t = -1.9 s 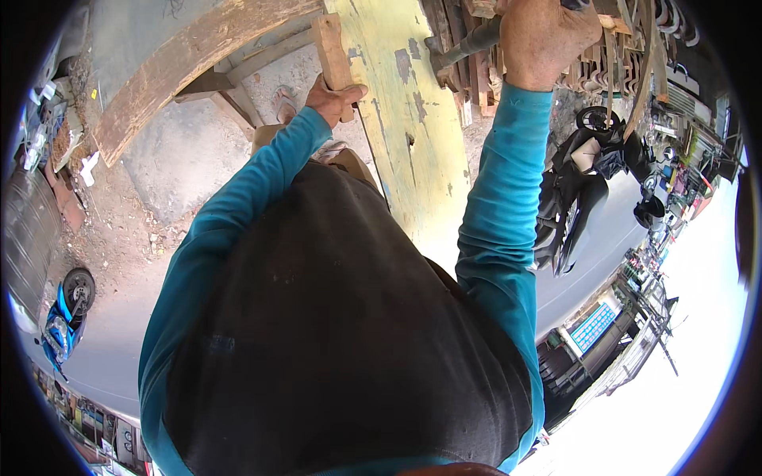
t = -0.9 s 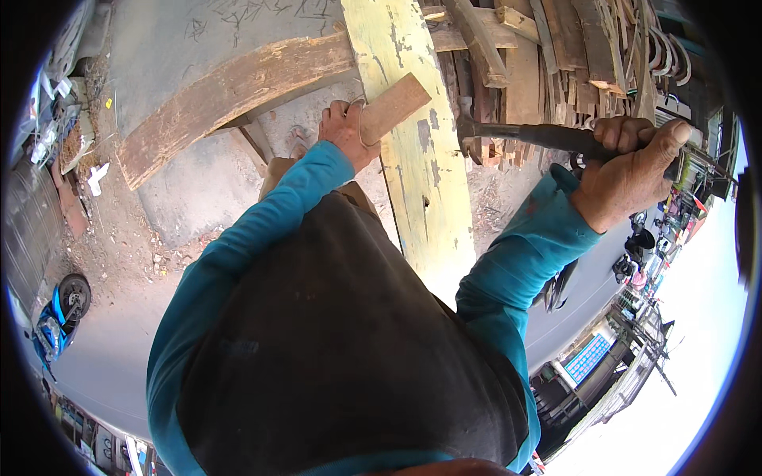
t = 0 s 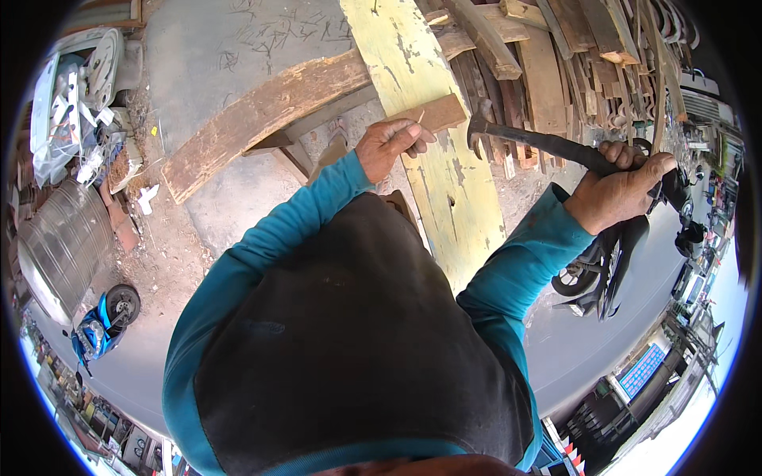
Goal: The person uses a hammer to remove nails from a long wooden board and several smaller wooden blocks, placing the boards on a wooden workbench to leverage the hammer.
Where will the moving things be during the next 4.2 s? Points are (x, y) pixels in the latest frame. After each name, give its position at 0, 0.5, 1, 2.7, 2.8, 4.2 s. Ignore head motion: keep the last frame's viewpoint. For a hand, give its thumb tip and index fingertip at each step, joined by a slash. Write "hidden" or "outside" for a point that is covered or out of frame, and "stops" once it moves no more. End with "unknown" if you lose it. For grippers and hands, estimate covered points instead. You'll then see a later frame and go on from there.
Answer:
claw hammer with dark metal handle: (554, 145) (521, 136) (504, 98) outside outside outside
small brown wooden block: (425, 119) (419, 128) (407, 84) (367, 53) (368, 52) (357, 53)
left hand: (419, 130)/(428, 143) (364, 72)/(346, 56) (388, 114)/(389, 78) (354, 83)/(348, 56) (353, 84)/(347, 56) (345, 80)/(340, 52)
right hand: (674, 163)/(641, 150) (627, 124)/(597, 141) (593, 71)/(572, 99) outside outside outside

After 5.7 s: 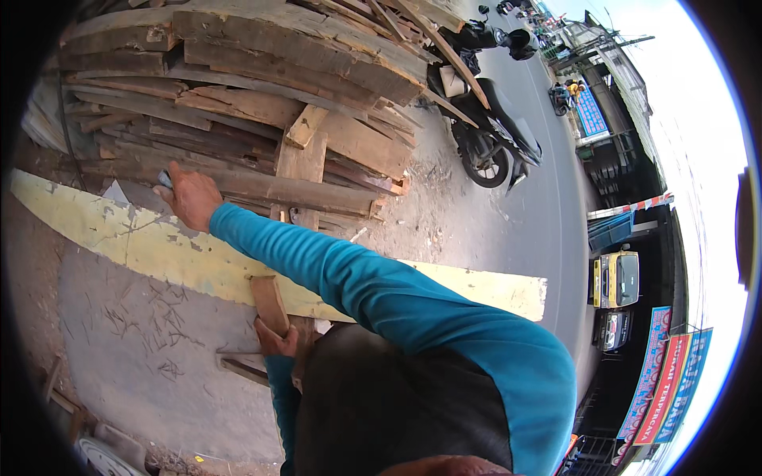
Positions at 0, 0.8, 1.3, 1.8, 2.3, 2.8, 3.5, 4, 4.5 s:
claw hammer with dark metal handle: (167, 181) (251, 219) (228, 233) (229, 303) (275, 234) (281, 228) (354, 244) (358, 279) (367, 279)
small brown wooden block: (270, 307) (277, 302) (276, 301) (284, 321) (275, 298) (277, 291) (275, 307) (285, 318) hidden
left hand: (292, 327)/(256, 316) (296, 324)/(265, 314) (297, 326)/(267, 318) (298, 327)/(269, 315) (295, 324)/(263, 316) (298, 320)/(266, 310) (292, 331)/(260, 318) (304, 331)/(266, 319) (310, 258)/(295, 238)
right hand: (159, 191)/(175, 180) (185, 186)/(206, 177) (161, 227)/(185, 215) (201, 329)/(200, 316) (265, 170)/(288, 183) (267, 161)/(286, 175) (412, 168)/(410, 190) (338, 209)/(347, 234) (328, 235)/(336, 251)

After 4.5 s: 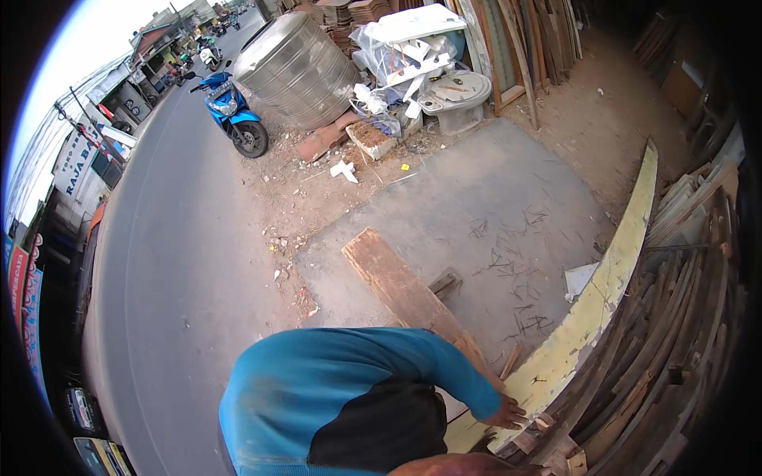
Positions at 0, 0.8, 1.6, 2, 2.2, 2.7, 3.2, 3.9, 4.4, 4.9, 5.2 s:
claw hammer with dark metal handle: (497, 464) (489, 473) outside (508, 463) (519, 456) (512, 458) (530, 463) (532, 472) (586, 390) (567, 408) (554, 426)
small brown wooden block: hidden hidden (487, 376) (487, 368) (488, 369) (479, 358) (495, 364) (513, 381) (510, 384) (509, 392) (514, 390)
left hand: (495, 426)/(519, 425) (494, 421)/(502, 418) (466, 390)/(494, 368) (466, 363)/(487, 352) (470, 362)/(489, 354) (456, 352)/(481, 343) (476, 363)/(501, 354) (494, 382)/(518, 368) (492, 386)/(515, 370) (487, 392)/(509, 377) (495, 387)/(520, 372)
right hand: (563, 458)/(545, 458) outside outside (558, 460)/(557, 467) (562, 450)/(558, 458) (555, 461)/(543, 458) (534, 450)/(528, 457) (550, 456)/(540, 463) (636, 372)/(613, 387) (587, 441)/(575, 435) (571, 472)/(560, 463)

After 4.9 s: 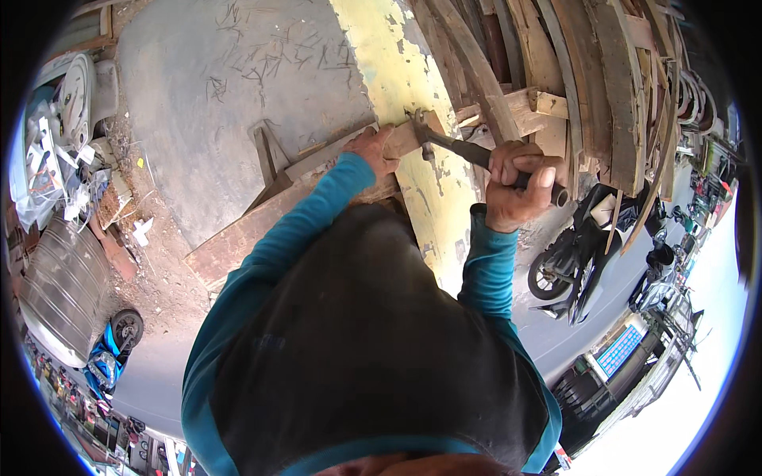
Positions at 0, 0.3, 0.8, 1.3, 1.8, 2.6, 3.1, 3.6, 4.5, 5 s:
claw hammer with dark metal handle: (474, 152) (488, 171) (481, 241) (503, 276) (486, 330) (287, 344) (181, 282) (169, 239) (221, 225) (217, 206)
small brown wooden block: (407, 137) (407, 134) (395, 137) (377, 124) (321, 218) (248, 309) (233, 319) (182, 290) (129, 169) (154, 81)
left hand: (395, 166)/(388, 130) (393, 158)/(388, 120) (379, 126)/(379, 99) (362, 147)/(353, 118) (323, 243)/(301, 221) (261, 319)/(251, 317) (238, 320)/(238, 316) (188, 295)/(189, 300) (129, 175)/(126, 182) (151, 92)/(147, 98)
right hand: (549, 170)/(524, 164) (570, 200)/(545, 193) (527, 252)/(510, 251) (493, 268)/(488, 271) (487, 344)/(482, 339) (302, 358)/(306, 345) (159, 286)/(175, 267) (146, 235)/(167, 222) (218, 195)/(223, 214) (258, 161)/(265, 174)

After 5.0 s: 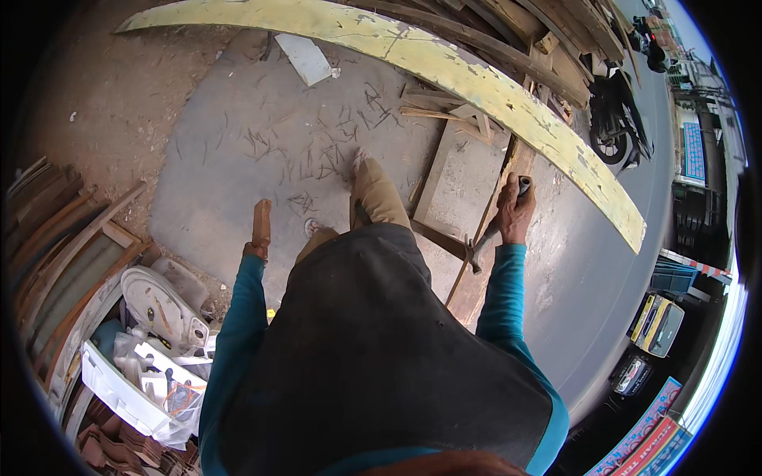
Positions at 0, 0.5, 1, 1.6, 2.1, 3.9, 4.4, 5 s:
claw hammer with dark metal handle: (494, 226) (435, 20) (396, 13) (400, 24) outside outside (395, 1) outside
small brown wooden block: (261, 227) (276, 209) (326, 218) (295, 174) (292, 185) (366, 64) (422, 49) (427, 64)
left hand: (269, 237)/(264, 246) (285, 222)/(280, 238) (324, 227)/(322, 242) (307, 183)/(307, 199) (304, 195)/(305, 212) (363, 86)/(341, 74) (425, 73)/(406, 62) (433, 72)/(416, 61)
right hand: (511, 176)/(509, 184) outside outside outside outside outside outside outside

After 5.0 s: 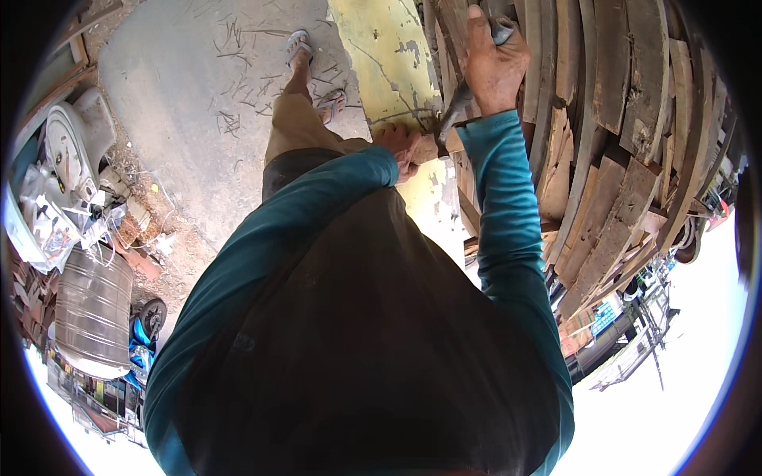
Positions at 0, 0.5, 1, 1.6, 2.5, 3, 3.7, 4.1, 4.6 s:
claw hammer with dark metal handle: (461, 99) (486, 150) (475, 200) (466, 202) outside outside (408, 97) (396, 193) (377, 183)
small brown wooden block: (418, 151) (419, 139) (427, 134) (426, 136) (376, 52) (381, 59) (345, 62) (309, 54) (298, 61)
left hand: (412, 164)/(414, 134) (409, 159)/(408, 125) (403, 115)/(415, 113) (397, 152)/(396, 104) (349, 76)/(349, 43) (354, 82)/(355, 52) (333, 93)/(324, 73) (306, 63)/(327, 75) (308, 62)/(324, 78)
right hand: (471, 13)/(476, 36) (517, 131)/(512, 153) (523, 229)/(506, 225) (510, 166)/(497, 191) outside outside (490, 127)/(469, 141) (406, 213)/(404, 224) (373, 190)/(371, 182)

